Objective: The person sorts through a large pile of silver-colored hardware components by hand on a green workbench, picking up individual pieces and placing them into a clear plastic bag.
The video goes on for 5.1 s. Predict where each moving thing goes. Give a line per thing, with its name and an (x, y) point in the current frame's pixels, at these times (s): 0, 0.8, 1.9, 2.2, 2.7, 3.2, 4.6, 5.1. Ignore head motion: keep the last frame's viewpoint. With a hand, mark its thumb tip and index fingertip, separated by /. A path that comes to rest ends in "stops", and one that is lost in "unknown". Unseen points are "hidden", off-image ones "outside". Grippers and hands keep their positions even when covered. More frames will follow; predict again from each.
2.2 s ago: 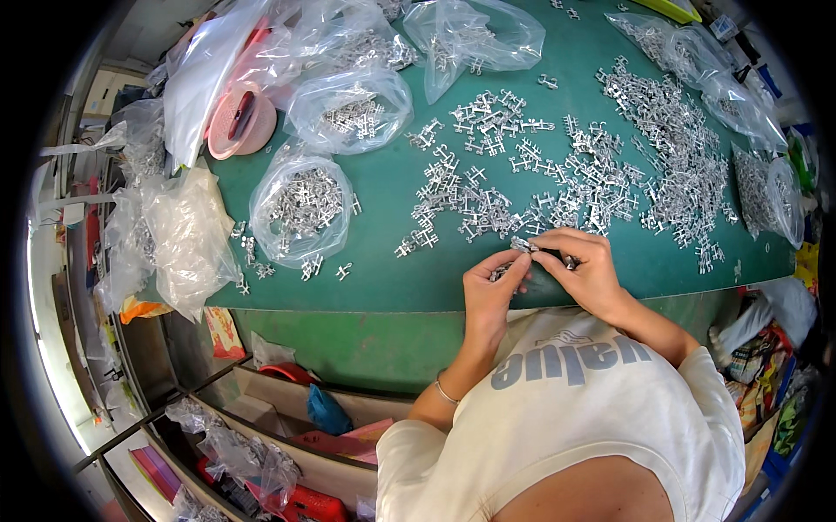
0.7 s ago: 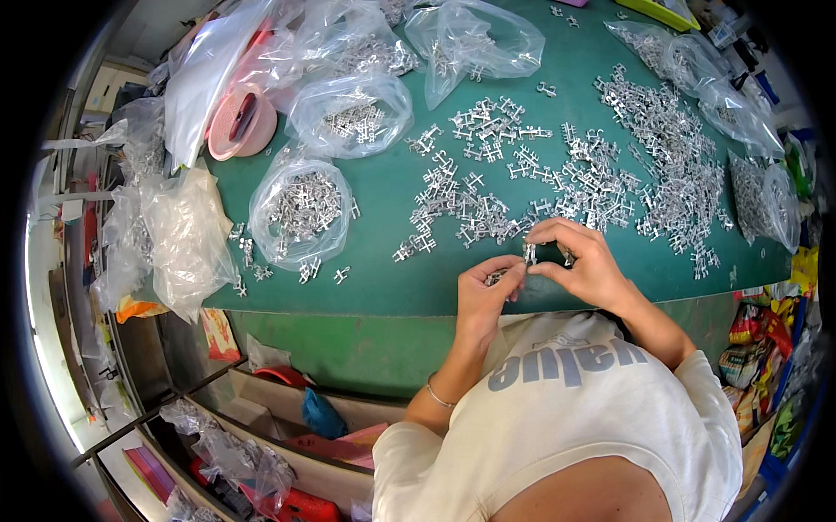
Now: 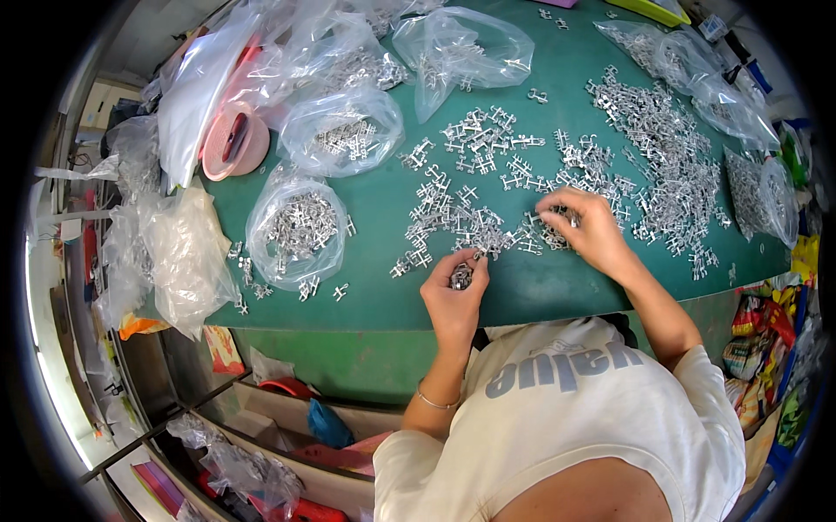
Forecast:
handful of silver metal clips: (461, 275) (437, 251) (484, 260) (498, 266) (513, 253) (510, 246) (505, 237) (519, 228)
left hand: (486, 262)/(480, 254) (448, 231)/(442, 224) (506, 246)/(503, 233) (511, 240)/(511, 224) (511, 222)/(523, 219) (517, 225)/(523, 223) (486, 212)/(509, 207) (499, 201)/(521, 191)
right hand: (545, 219)/(541, 206) (517, 144)/(519, 126) (541, 186)/(544, 170) (544, 196)/(542, 173) (537, 224)/(534, 208) (544, 219)/(546, 233) (542, 206)/(536, 182) (544, 188)/(539, 163)

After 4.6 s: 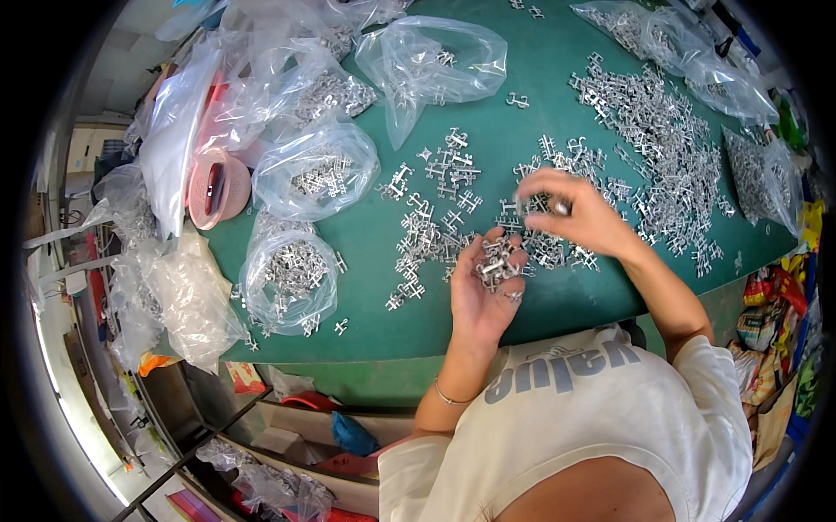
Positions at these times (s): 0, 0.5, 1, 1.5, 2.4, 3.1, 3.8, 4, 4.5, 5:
handful of silver metal clips: (495, 262) (508, 253) (513, 279) (628, 233) hidden hidden hidden hidden hidden hidden
left hand: (473, 237)/(496, 231) (485, 226)/(507, 212) (489, 259)/(502, 246) (631, 202)/(642, 204) (801, 169)/(792, 162) (618, 231)/(636, 209) (528, 153)/(521, 141) (502, 154)/(500, 140) (526, 194)/(544, 149) (548, 218)/(569, 192)
right hand: (530, 226)/(522, 200) (531, 206)/(523, 180) (596, 214)/(575, 229) (683, 250)/(671, 250) (681, 255)/(683, 252) (684, 198)/(692, 192) (630, 211)/(641, 194) (657, 194)/(663, 188) (586, 149)/(581, 133) (598, 173)/(596, 171)

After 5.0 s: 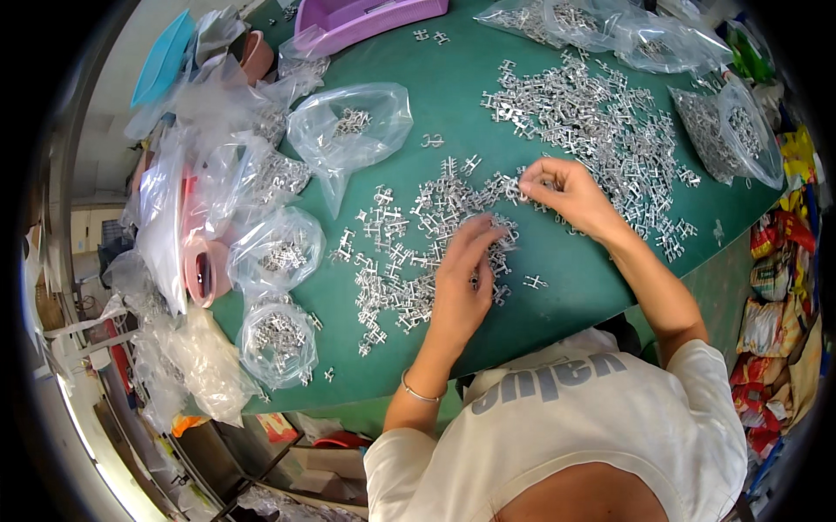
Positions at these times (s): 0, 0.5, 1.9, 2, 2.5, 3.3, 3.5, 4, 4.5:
single silver metal clip: (432, 141) (432, 141) (385, 193) (391, 190) (432, 250) (450, 280) (457, 281) (465, 274) hidden
small bunch of silver metal clips: hidden hidden (442, 310) (441, 311) hidden hidden hidden (455, 316) (487, 336)
left hand: (475, 253)/(488, 224) (423, 218)/(422, 207) (437, 279)/(449, 263) (435, 282)/(447, 266) (444, 276)/(427, 254) (453, 290)/(450, 273) (449, 289)/(448, 273) (431, 294)/(457, 272) (487, 311)/(501, 306)
right hand: (522, 192)/(522, 190) (445, 148)/(446, 130) (401, 198)/(395, 183) (402, 197)/(398, 183) (448, 249)/(441, 247) (468, 284)/(453, 267) (470, 288)/(458, 270) (480, 274)/(473, 284) (488, 268)/(477, 249)

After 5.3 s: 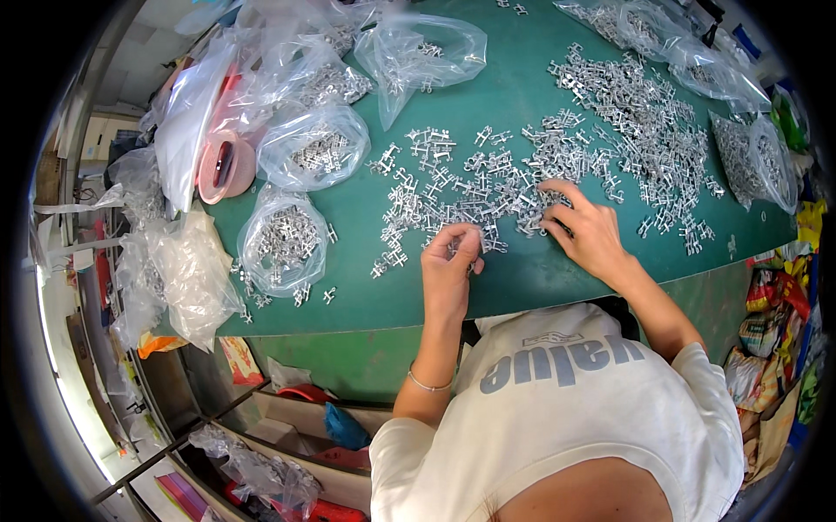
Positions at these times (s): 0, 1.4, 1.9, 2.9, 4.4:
small bunch of silver metal clips: (455, 248) (499, 264) (525, 277) (506, 281) (535, 281)
left hand: (474, 232)/(477, 229) (494, 227)/(514, 238) (531, 244)/(547, 241) (507, 237)/(520, 252) (543, 260)/(553, 238)
right hand: (548, 224)/(554, 221) (556, 237)/(565, 227) (588, 218)/(574, 224) (551, 240)/(543, 230) (550, 135)/(550, 119)

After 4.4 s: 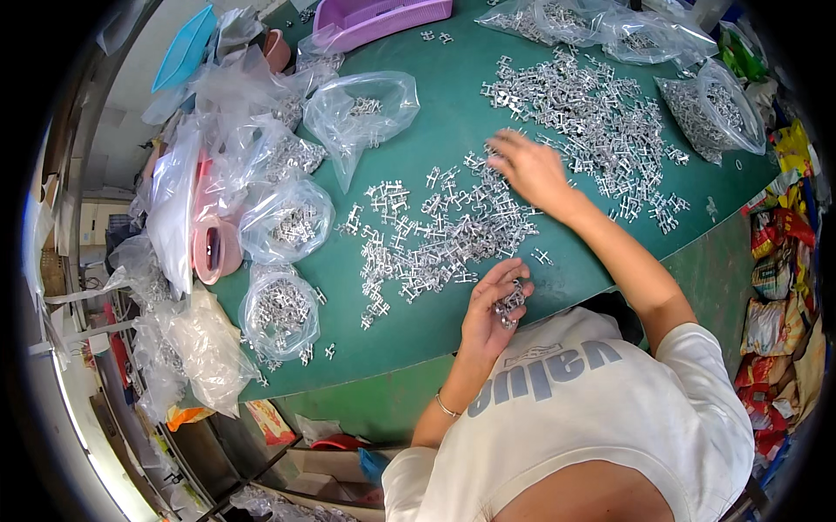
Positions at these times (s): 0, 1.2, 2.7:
small bunch of silver metal clips: (508, 304) (502, 308) (525, 310)
left hand: (511, 284)/(517, 259) (504, 274)/(515, 275) (534, 275)/(543, 274)
right hand: (494, 160)/(491, 144) (547, 206)/(538, 193) (592, 229)/(579, 202)

